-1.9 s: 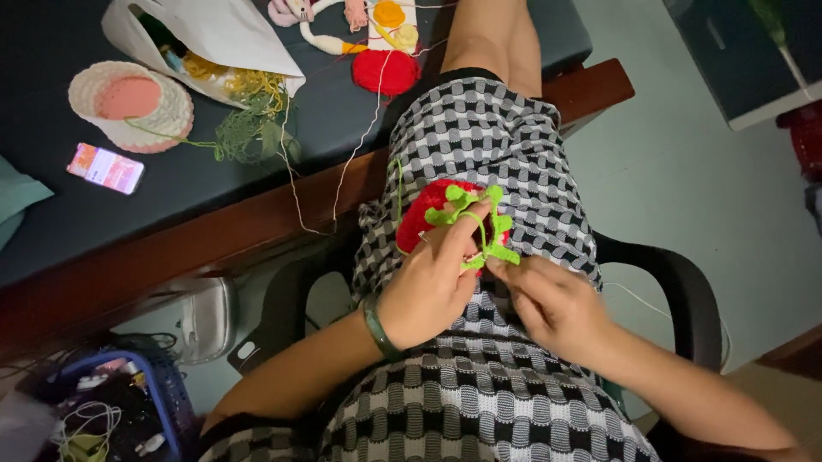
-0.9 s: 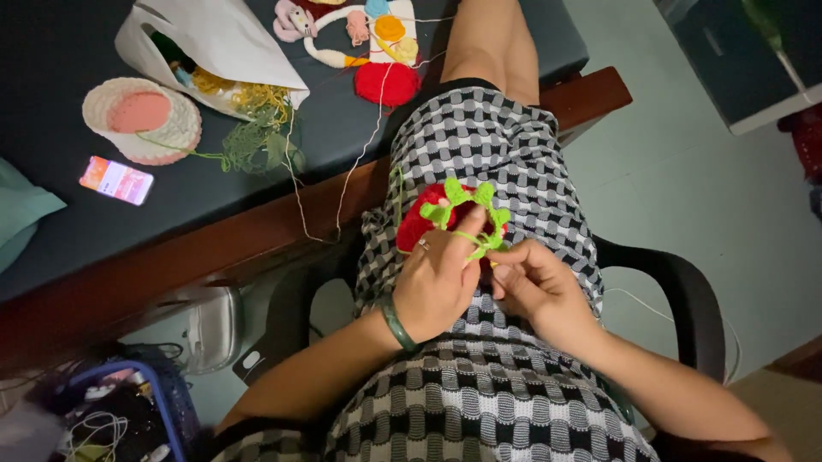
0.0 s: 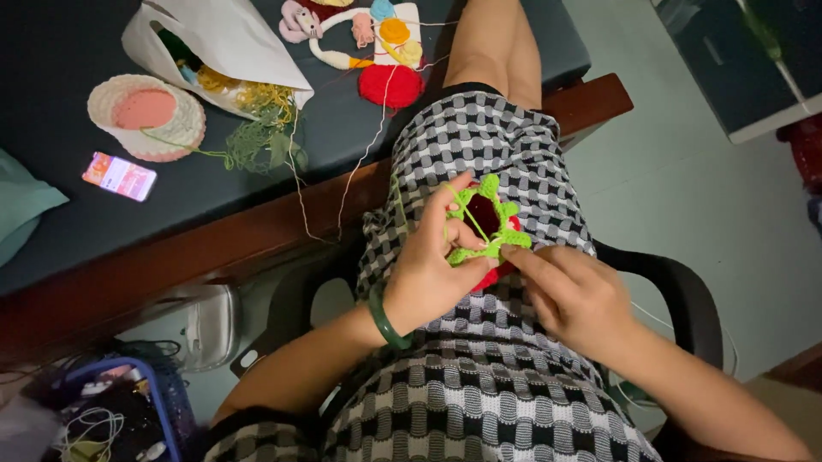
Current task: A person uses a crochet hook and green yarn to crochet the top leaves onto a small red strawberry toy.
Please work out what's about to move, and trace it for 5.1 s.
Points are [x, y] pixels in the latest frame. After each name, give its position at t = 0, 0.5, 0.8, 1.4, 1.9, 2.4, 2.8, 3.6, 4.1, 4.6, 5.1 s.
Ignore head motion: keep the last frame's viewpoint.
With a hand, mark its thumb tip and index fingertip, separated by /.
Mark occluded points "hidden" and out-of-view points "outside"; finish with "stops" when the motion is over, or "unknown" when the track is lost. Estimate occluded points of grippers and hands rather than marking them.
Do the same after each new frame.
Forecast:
red crochet strawberry with green leaves: [485, 234] [495, 245] [502, 256] [494, 238] [500, 248] [492, 231] [499, 230] [491, 268] [475, 294] [472, 308] [471, 220]
yellow-handled crochet hook: [511, 273] [533, 280] [548, 273] [541, 275] [536, 277] [529, 272] [524, 264] [538, 258] [550, 268] [558, 287] [528, 245]
green yarn strand: [465, 212] [507, 222] [502, 218] [508, 227] [498, 222] [508, 231] [494, 214] [505, 202] [519, 220] [532, 247] [514, 196]
left hand: [484, 262]/[461, 179] [492, 275]/[532, 200] [494, 282]/[525, 193] [488, 277]/[529, 206] [486, 276]/[520, 197] [495, 261]/[536, 211] [502, 260]/[514, 170] [497, 256]/[531, 170] [489, 274]/[552, 197] [491, 304]/[559, 241] [490, 236]/[531, 182]
right hand: [532, 268]/[510, 255] [553, 291]/[514, 275] [546, 287]/[510, 270] [555, 293]/[516, 269] [542, 292]/[511, 256] [538, 279]/[516, 268] [527, 271]/[539, 235] [535, 265]/[559, 230] [555, 274]/[569, 244] [562, 294]/[565, 273] [536, 256]/[513, 230]

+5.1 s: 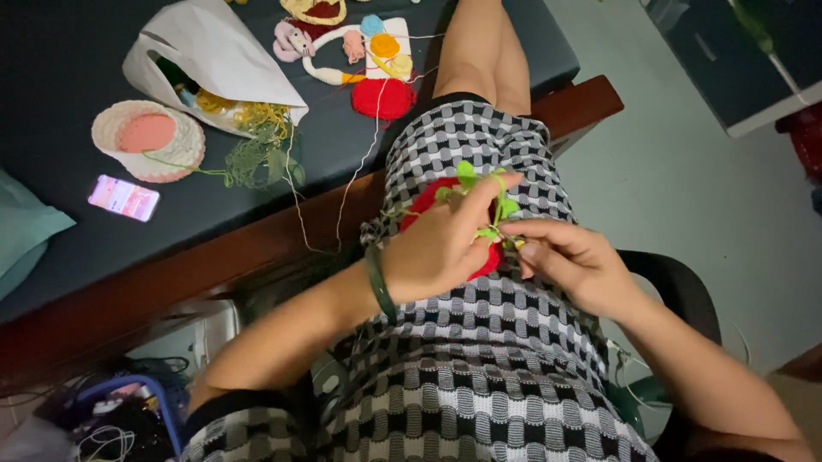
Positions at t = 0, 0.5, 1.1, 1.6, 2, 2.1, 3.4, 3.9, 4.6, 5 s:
red crochet strawberry with green leaves: [460, 221] [461, 228] [446, 231] [446, 230] [446, 227] [446, 226] [440, 224] [443, 226] [469, 244] [477, 242]
yellow-handled crochet hook: [519, 243] [510, 263] hidden hidden hidden hidden hidden hidden hidden [523, 273]
green yarn strand: [501, 195] [489, 231] [466, 269] [467, 266] [467, 263] [467, 261] [458, 252] [451, 242] [456, 221] [479, 232]
left hand: [479, 235]/[516, 180] [454, 264]/[507, 220] [458, 260]/[496, 242] [466, 255]/[493, 239] [471, 252]/[497, 233] [473, 256]/[494, 236] [461, 252]/[475, 228] [465, 258]/[466, 240] [468, 265]/[458, 196] [493, 290]/[497, 220]
right hand: [528, 253]/[504, 228] [531, 267]/[503, 258] [527, 286]/[494, 278] [529, 279]/[494, 267] [531, 278]/[494, 263] [532, 276]/[495, 264] [502, 277]/[482, 263] [496, 270]/[486, 262] [529, 271]/[501, 257] [534, 284]/[501, 271]

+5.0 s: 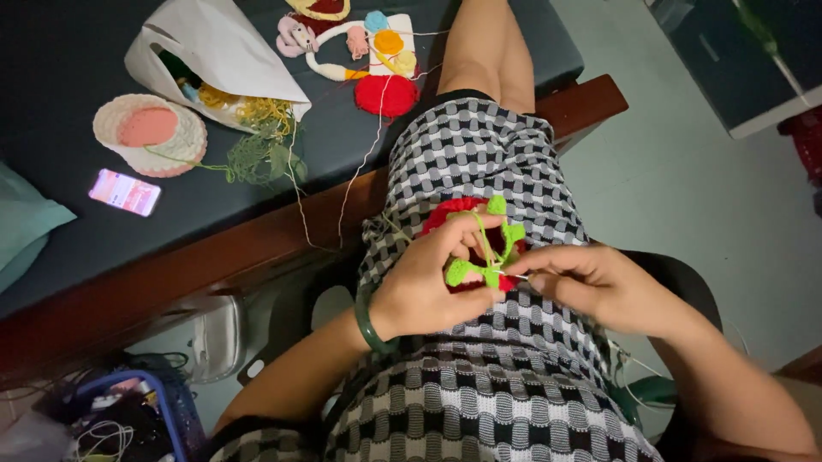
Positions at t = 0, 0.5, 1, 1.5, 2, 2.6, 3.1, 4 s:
red crochet strawberry with green leaves: [480, 244] [462, 235] [472, 249] [477, 250] [474, 241] [482, 263] [487, 264] [463, 295]
yellow-handled crochet hook: [527, 276] [513, 267] [506, 256] [513, 255] [521, 266] [523, 260] [530, 253] [543, 270]
green yarn strand: [483, 234] [499, 236] [482, 226] [478, 220] [495, 230] [497, 222] [488, 201] [510, 225]
left hand: [496, 293]/[501, 222] [492, 270]/[516, 223] [486, 264]/[497, 212] [487, 265]/[486, 202] [499, 282]/[515, 216] [498, 266]/[525, 203] [499, 250]/[517, 163] [488, 284]/[546, 216]
right hand: [538, 287]/[504, 273] [520, 271]/[501, 264] [512, 263]/[495, 239] [517, 261]/[503, 240] [528, 273]/[507, 257] [524, 274]/[530, 231] [524, 259]/[554, 222] [550, 270]/[557, 237]

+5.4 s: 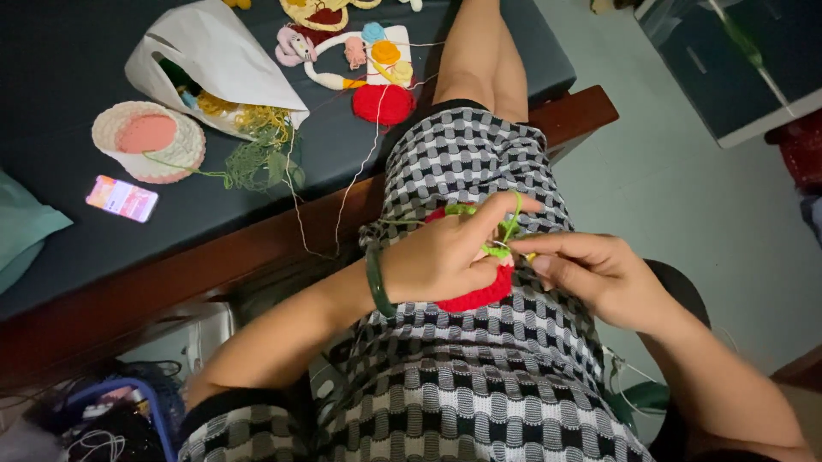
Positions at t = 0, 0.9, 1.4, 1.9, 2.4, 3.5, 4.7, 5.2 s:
red crochet strawberry with green leaves: [480, 272] [479, 255] [470, 249] [471, 246] [478, 254] [485, 261] [486, 258] [487, 252]
yellow-handled crochet hook: [529, 257] [511, 268] [520, 270] [525, 278] hidden [520, 264] hidden hidden
green yarn strand: [515, 214] [468, 210] [490, 245] [490, 256] [476, 239] [478, 221] stops
left hand: [489, 254]/[528, 206] [476, 256]/[475, 189] [484, 274]/[508, 220] [464, 276]/[515, 237] [477, 263]/[484, 232] [484, 264]/[481, 198] [477, 265]/[489, 204] [481, 262]/[482, 202]
right hand: [540, 267]/[514, 250] [514, 263]/[498, 228] [528, 281]/[505, 257] [541, 280]/[510, 270] [539, 295]/[506, 277] [532, 267]/[499, 251] [542, 292]/[502, 261] [541, 290]/[502, 256]

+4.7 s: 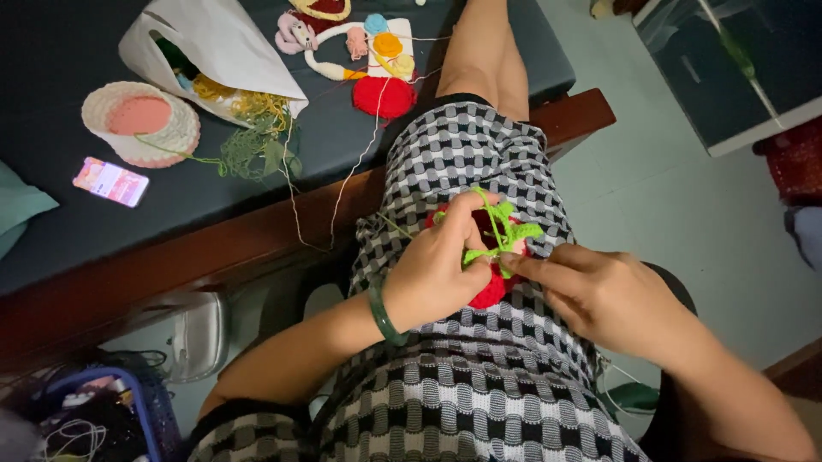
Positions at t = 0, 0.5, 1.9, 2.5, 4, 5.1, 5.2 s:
green yarn strand: [491, 214] [487, 215] [487, 219] [482, 214] [474, 203] [479, 210] [481, 210]
left hand: [481, 260]/[496, 200] [485, 258]/[488, 198] [481, 257]/[494, 207] [485, 252]/[483, 193] [494, 259]/[483, 177] [479, 255]/[477, 188] [480, 254]/[479, 191]
right hand: [544, 290]/[505, 257] [543, 288]/[506, 252] [538, 278]/[499, 250] [536, 258]/[508, 230] [526, 257]/[532, 217] [547, 278]/[504, 256] [546, 277]/[505, 251]

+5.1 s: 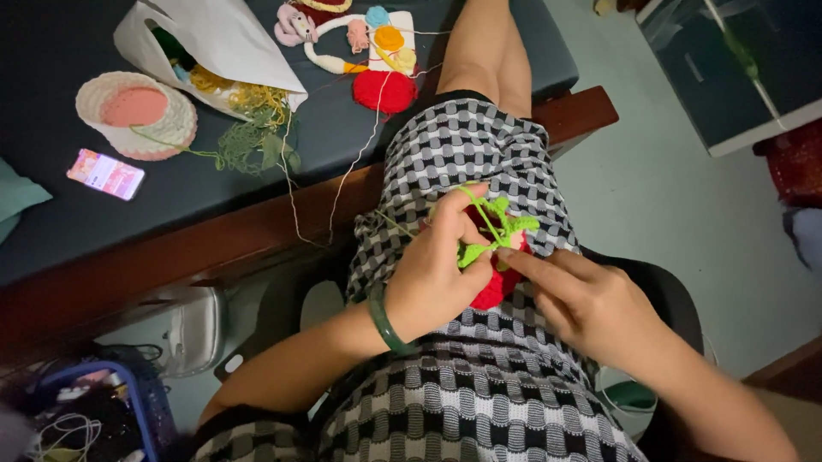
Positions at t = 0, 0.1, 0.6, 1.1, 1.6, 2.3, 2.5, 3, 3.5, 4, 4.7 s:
red crochet strawberry with green leaves: [493, 252] [495, 252] [493, 248] [490, 242] [484, 239] [483, 238] [479, 236] [475, 230] [473, 248] [475, 254] [472, 260]
yellow-handled crochet hook: hidden hidden hidden hidden hidden hidden hidden [502, 249] [510, 254] [520, 261] [510, 254]
green yarn strand: [482, 210] [483, 211] [488, 217] [484, 213] [462, 207] [454, 209] [458, 213] [455, 200] [465, 203] [475, 207] [498, 213]
left hand: [481, 256]/[480, 189] [481, 255]/[482, 191] [491, 259]/[505, 200] [487, 247]/[501, 203] [475, 244]/[478, 190] [468, 247]/[452, 188] [472, 242]/[469, 193] [485, 246]/[443, 169] [476, 249]/[459, 165] [472, 247]/[479, 168] [488, 256]/[511, 187]
right hand: [549, 280]/[506, 257] [548, 280]/[507, 253] [546, 281]/[505, 256] [530, 278]/[501, 254] [509, 269]/[487, 248] [509, 272]/[485, 246] [507, 265]/[487, 242] [499, 257]/[498, 238] [528, 260]/[502, 238] [525, 272]/[497, 250] [518, 262]/[496, 229]

